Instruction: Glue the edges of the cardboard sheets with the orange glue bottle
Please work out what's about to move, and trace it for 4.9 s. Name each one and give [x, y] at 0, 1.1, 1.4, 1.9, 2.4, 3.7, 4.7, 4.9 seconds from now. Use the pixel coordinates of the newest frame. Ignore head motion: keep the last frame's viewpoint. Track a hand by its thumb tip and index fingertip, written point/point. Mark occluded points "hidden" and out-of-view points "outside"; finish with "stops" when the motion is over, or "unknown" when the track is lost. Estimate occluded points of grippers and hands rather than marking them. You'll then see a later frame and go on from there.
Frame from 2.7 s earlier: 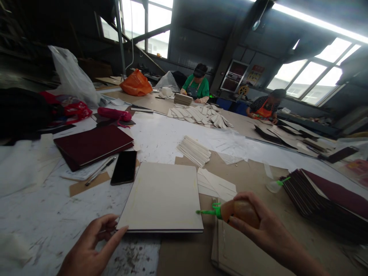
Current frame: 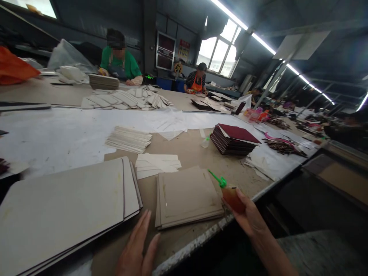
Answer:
orange glue bottle with green nozzle: [232, 198] [233, 203] [235, 201] [233, 202] [251, 204] [255, 204] [198, 185] [194, 181]
brown cardboard sheet: [187, 194] [189, 194] [191, 192] [191, 191] [194, 170] [192, 156] stops
left hand: [152, 242]/[151, 217] [168, 226]/[163, 212] [167, 220]/[163, 212] [171, 207]/[166, 205] [168, 188]/[167, 184] [180, 158]/[176, 157] [163, 234]/[169, 232] [160, 234]/[167, 231]
right hand: [237, 189]/[235, 190] [239, 193]/[236, 192] [242, 192]/[237, 192] [238, 191]/[236, 192] [258, 197]/[255, 196] [264, 197]/[256, 196] [192, 187]/[199, 176] [189, 184]/[196, 172]

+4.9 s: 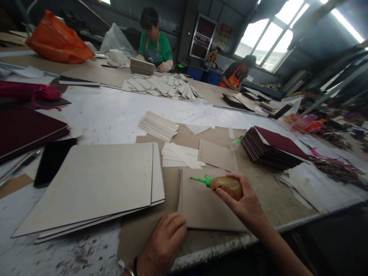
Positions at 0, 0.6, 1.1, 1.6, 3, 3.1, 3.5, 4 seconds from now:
orange glue bottle with green nozzle: [224, 187] [221, 184] [231, 215] [245, 233] [275, 200] [278, 206] [300, 242] [297, 248]
right hand: [219, 189]/[227, 178] [214, 186]/[221, 175] [224, 219]/[226, 204] [236, 235]/[240, 219] [268, 199]/[275, 193] [272, 205]/[278, 198] [293, 241]/[294, 229] [292, 247]/[292, 233]

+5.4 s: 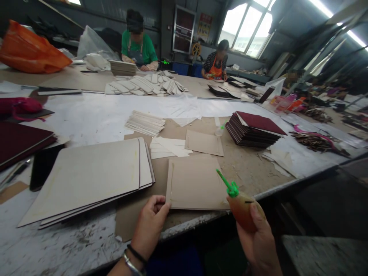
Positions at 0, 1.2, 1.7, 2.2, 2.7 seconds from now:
orange glue bottle with green nozzle: [242, 210] [244, 205] [243, 204] [242, 203] [243, 190]
brown cardboard sheet: [197, 183] [199, 178] [199, 178] [200, 176] [202, 175]
left hand: [172, 201]/[168, 203] [172, 195]/[168, 200] [174, 197]/[173, 191] [173, 189]/[171, 193] [175, 190]/[175, 181]
right hand: [250, 202]/[245, 197] [255, 197]/[249, 194] [251, 197]/[246, 194] [253, 197]/[246, 193] [251, 182]/[246, 182]

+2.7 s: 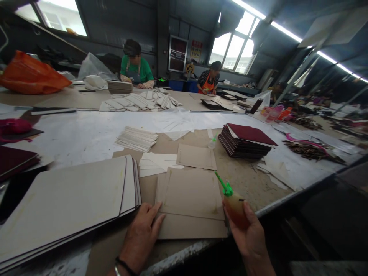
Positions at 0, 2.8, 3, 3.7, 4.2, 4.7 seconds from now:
orange glue bottle with green nozzle: [236, 209] [208, 208] [201, 200] [190, 188] [190, 195] [193, 223]
right hand: [243, 200]/[239, 200] [203, 209]/[215, 195] [193, 202]/[204, 188] [184, 189]/[191, 178] [185, 197]/[191, 185] [188, 226]/[192, 210]

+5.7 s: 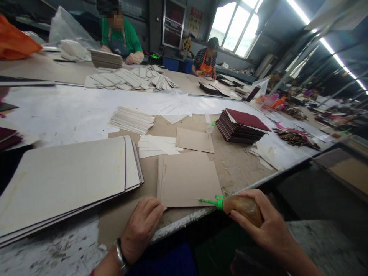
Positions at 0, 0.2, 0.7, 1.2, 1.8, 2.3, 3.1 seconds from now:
orange glue bottle with green nozzle: [241, 209] [252, 213] [261, 195] [246, 175] [259, 202] [245, 212] [241, 216]
left hand: [161, 211]/[168, 208] [161, 211]/[168, 208] [158, 212]/[167, 208] [155, 217]/[164, 208] [160, 211]/[167, 207] stops
right hand: [234, 210]/[238, 198] [245, 212]/[250, 200] [254, 193]/[262, 186] [240, 174]/[247, 168] [253, 203]/[257, 194] [239, 211]/[243, 200] [234, 215]/[240, 205]

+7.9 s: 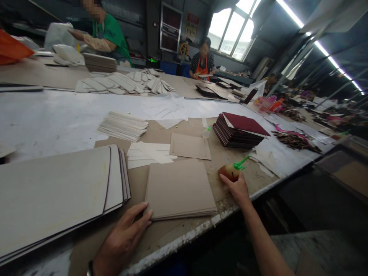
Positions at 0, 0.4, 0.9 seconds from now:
orange glue bottle with green nozzle: [229, 172] [240, 186] [216, 200]
right hand: [222, 175]/[231, 171] [232, 189]/[236, 177] [210, 205]/[219, 184]

